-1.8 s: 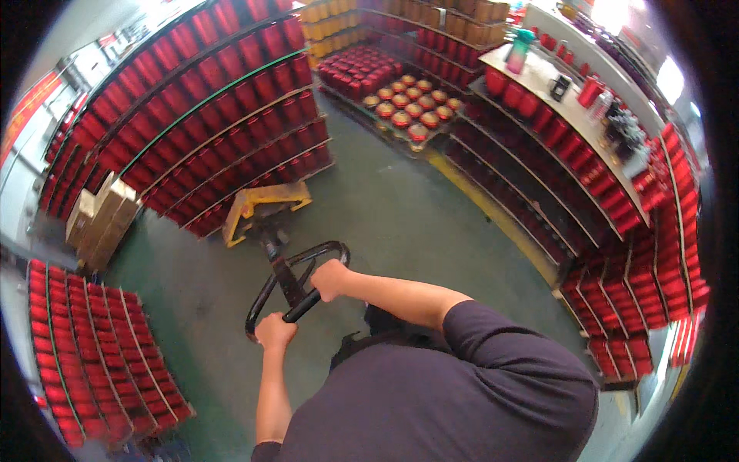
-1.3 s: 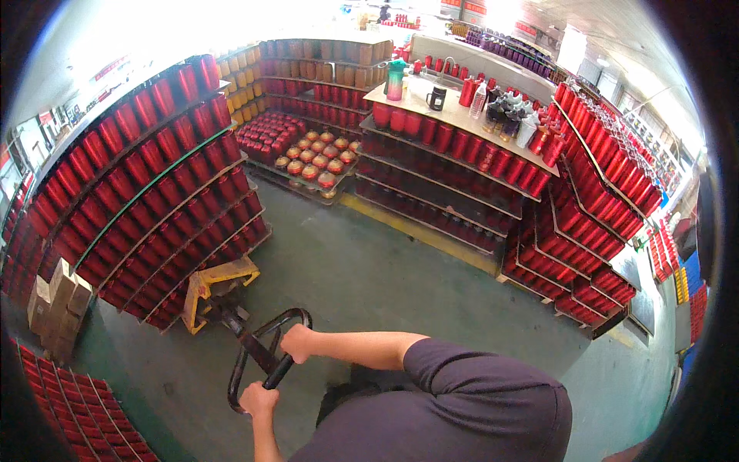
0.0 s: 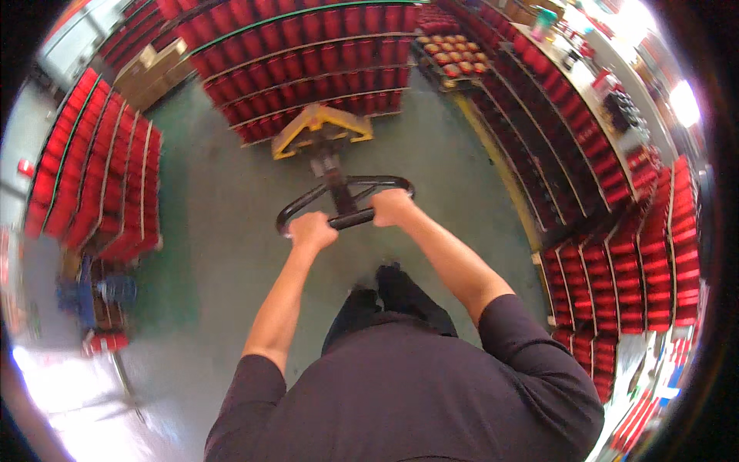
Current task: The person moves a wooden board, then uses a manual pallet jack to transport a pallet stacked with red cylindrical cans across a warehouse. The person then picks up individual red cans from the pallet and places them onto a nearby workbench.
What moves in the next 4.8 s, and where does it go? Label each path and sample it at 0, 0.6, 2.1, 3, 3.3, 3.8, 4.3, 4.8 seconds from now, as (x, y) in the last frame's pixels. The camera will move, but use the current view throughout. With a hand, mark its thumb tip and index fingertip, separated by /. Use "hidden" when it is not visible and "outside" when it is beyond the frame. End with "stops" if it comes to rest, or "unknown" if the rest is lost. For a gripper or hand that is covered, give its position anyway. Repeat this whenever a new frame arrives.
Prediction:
yellow pallet jack with black handle: (324, 152) (336, 199) (386, 212) (380, 265) (391, 287) (394, 334) (394, 447) outside
tall pallet of red cans with green divider and blue top board: (306, 52) (322, 80) (384, 27) (402, 115) (419, 138) (394, 193) (389, 441) outside
left hand: (327, 232)/(323, 228) (350, 271)/(344, 265) (293, 326)/(290, 314) (300, 347)/(298, 337) (303, 374)/(301, 363) (313, 412)/(311, 407) outside outside
right hand: (383, 217)/(379, 213) (402, 248)/(399, 240) (368, 317)/(366, 307) (364, 344)/(365, 335) (363, 372)/(366, 363) (373, 415)/(373, 407) outside/(424, 455) outside

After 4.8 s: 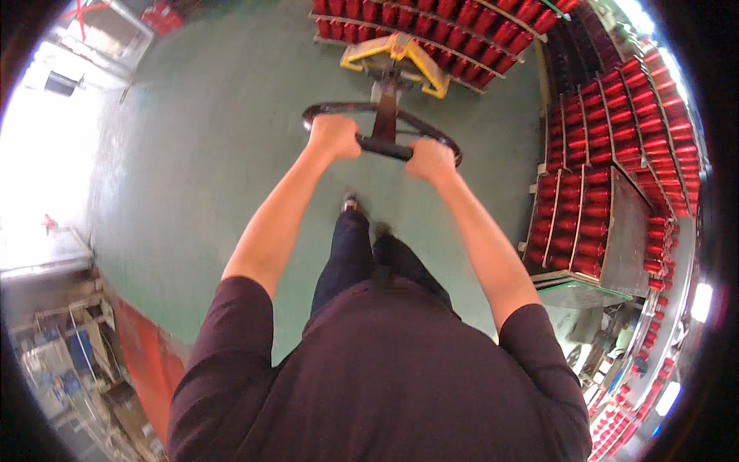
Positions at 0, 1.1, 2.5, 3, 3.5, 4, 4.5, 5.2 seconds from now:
yellow pallet jack with black handle: (390, 81) (356, 215) (342, 272) (321, 230) (270, 214) (469, 299) (390, 312) (281, 404)
tall pallet of red cans with green divider and blue top board: (433, 23) (448, 203) (424, 104) (452, 77) (547, 122) hidden hidden (321, 417)
left hand: (348, 145)/(348, 142) (329, 278)/(324, 265) (254, 341)/(259, 327) (249, 323)/(252, 311) (218, 324)/(224, 308) (232, 445)/(231, 421) (237, 392)/(240, 371) (224, 407)/(224, 396)
right hand: (415, 162)/(412, 154) (403, 289)/(402, 275) (331, 367)/(333, 355) (339, 352)/(342, 339) (340, 372)/(347, 349) outside/(400, 453) (341, 426)/(345, 412) (280, 432)/(281, 425)

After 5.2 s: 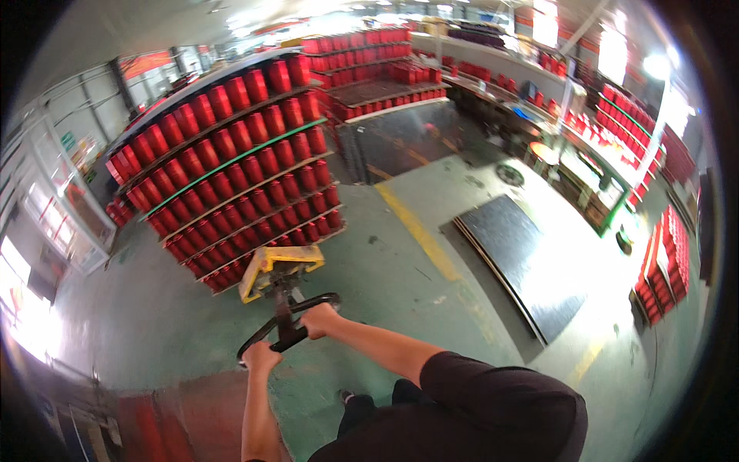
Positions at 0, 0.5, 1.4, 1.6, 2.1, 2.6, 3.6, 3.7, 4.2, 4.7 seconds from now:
yellow pallet jack with black handle: (281, 286) (310, 258) (291, 254) (285, 247) (242, 240) (234, 225) (221, 209) (219, 202) (227, 184) (226, 179)
tall pallet of red cans with green divider and blue top board: (231, 179) (263, 151) (251, 150) (248, 150) (225, 172) (217, 163) (217, 137) (217, 132) (218, 128) (217, 122)
left hand: (276, 358)/(271, 352) (281, 342)/(276, 338) (267, 333)/(264, 329) (258, 329)/(255, 328) (234, 304)/(236, 303) (209, 288)/(210, 288) (175, 263)/(176, 261) (173, 258)/(175, 256) (176, 241)/(176, 239) (177, 235)/(177, 234)
right hand: (316, 330)/(314, 327) (321, 314)/(314, 313) (312, 305)/(307, 304) (300, 305)/(298, 302) (276, 280)/(277, 279) (246, 270)/(249, 270) (201, 251)/(204, 250) (199, 245)/(202, 245) (199, 225)/(200, 227) (200, 218)/(202, 219)

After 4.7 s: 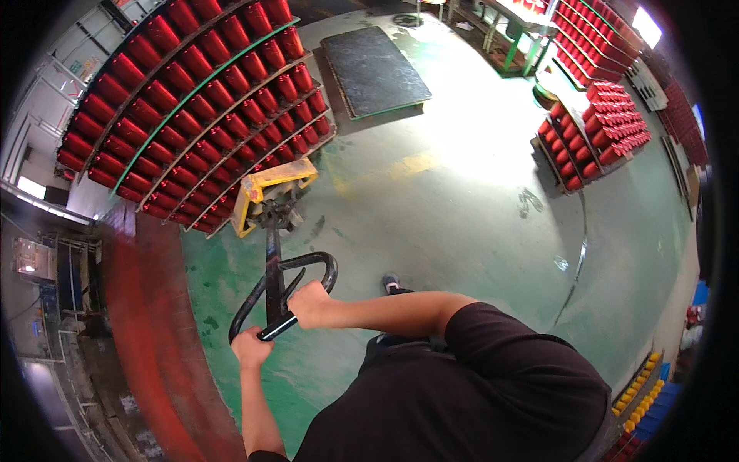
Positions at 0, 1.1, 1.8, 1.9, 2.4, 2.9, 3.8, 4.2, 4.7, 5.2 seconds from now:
yellow pallet jack with black handle: (274, 217) (349, 271) (326, 283) (325, 279) (337, 287) (358, 361) (331, 344) (243, 461) (192, 215) (93, 82)
tall pallet of red cans with green divider and blue top board: (196, 115) (261, 151) (236, 139) (222, 130) (218, 91) (193, 126) (189, 96) (96, 166) (169, 52) outside
left hand: (266, 340)/(261, 337) (343, 407)/(338, 405) (347, 406)/(343, 402) (351, 409)/(345, 405) (363, 428)/(356, 424) outside outside outside outside unknown
right hand: (308, 316)/(307, 314) (386, 384)/(379, 380) (396, 376)/(390, 371) (397, 376)/(390, 372) (411, 389)/(401, 387) (446, 429)/(441, 429) (480, 437)/(466, 437) outside (407, 403)/(384, 388) unknown

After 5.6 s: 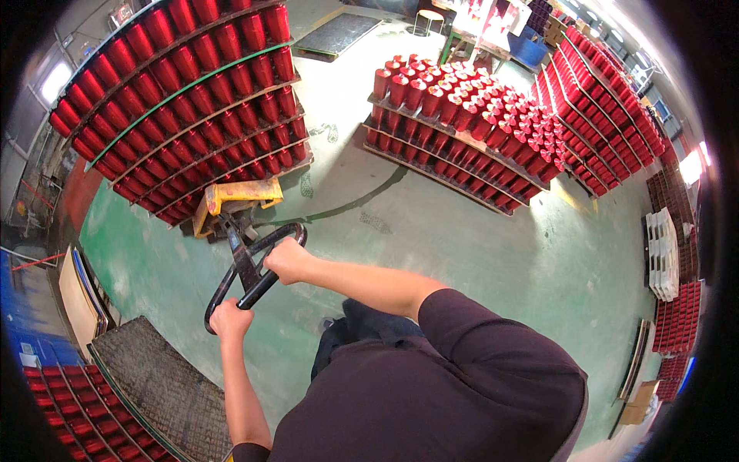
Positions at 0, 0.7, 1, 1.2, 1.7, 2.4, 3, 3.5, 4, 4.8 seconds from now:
yellow pallet jack with black handle: (231, 225) (197, 137) (180, 164) (169, 197) (142, 187) (169, 145) (171, 161) (188, 153) (188, 169) (146, 167)
tall pallet of red cans with green divider and blue top board: (191, 110) (180, 69) (181, 80) (195, 94) (193, 64) (179, 41) (183, 37) (189, 20) stops
left hand: (244, 314)/(238, 311) (199, 233)/(197, 233) (198, 246)/(197, 245) (196, 277)/(194, 274) (162, 322)/(162, 315) (146, 237)/(144, 234) (157, 266)/(154, 262) (164, 281)/(161, 277) (179, 311)/(175, 307) (123, 241)/(109, 235)
right hand: (286, 273)/(283, 270) (242, 189)/(240, 187) (243, 202)/(239, 199) (249, 231)/(246, 226) (236, 265)/(232, 256) (180, 209)/(178, 205) (196, 239)/(194, 233) (203, 251)/(199, 245) (220, 289)/(213, 279) (162, 196)/(155, 185)

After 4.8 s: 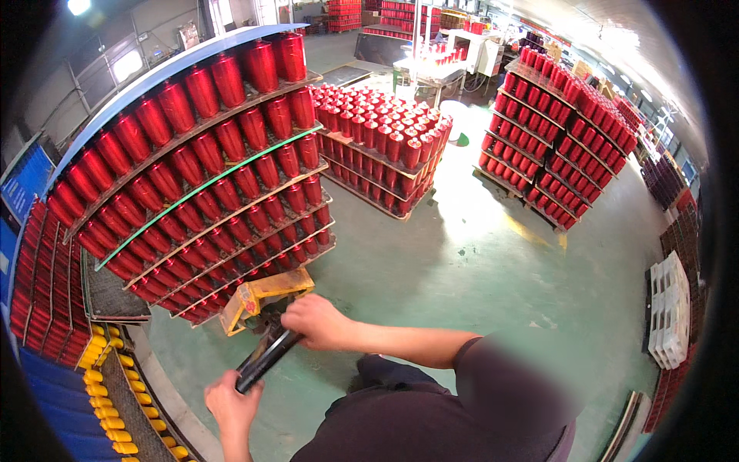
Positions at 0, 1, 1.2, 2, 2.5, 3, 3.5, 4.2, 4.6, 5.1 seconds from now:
yellow pallet jack with black handle: (270, 316) (217, 277) (210, 274) (335, 357) (384, 379) (424, 368) stops
tall pallet of red cans with green divider and blue top board: (202, 185) (176, 168) (168, 165) (302, 262) stops
left hand: (260, 386)/(239, 385) (143, 203)/(128, 208) (140, 198)/(124, 204) (302, 335)/(277, 347) (400, 396)/(378, 401) (507, 330)/(506, 322) (545, 289)/(541, 276) (540, 223)/(532, 210) (538, 230)/(533, 221) (535, 238)/(530, 229)
right hand: (299, 336)/(294, 327) (175, 182)/(178, 175) (171, 178)/(173, 171) (405, 314)/(403, 287) (549, 367)/(550, 365) (533, 369)/(532, 368) (554, 326)/(552, 326) (559, 243)/(558, 234) (535, 229)/(531, 217) (537, 227)/(532, 214)

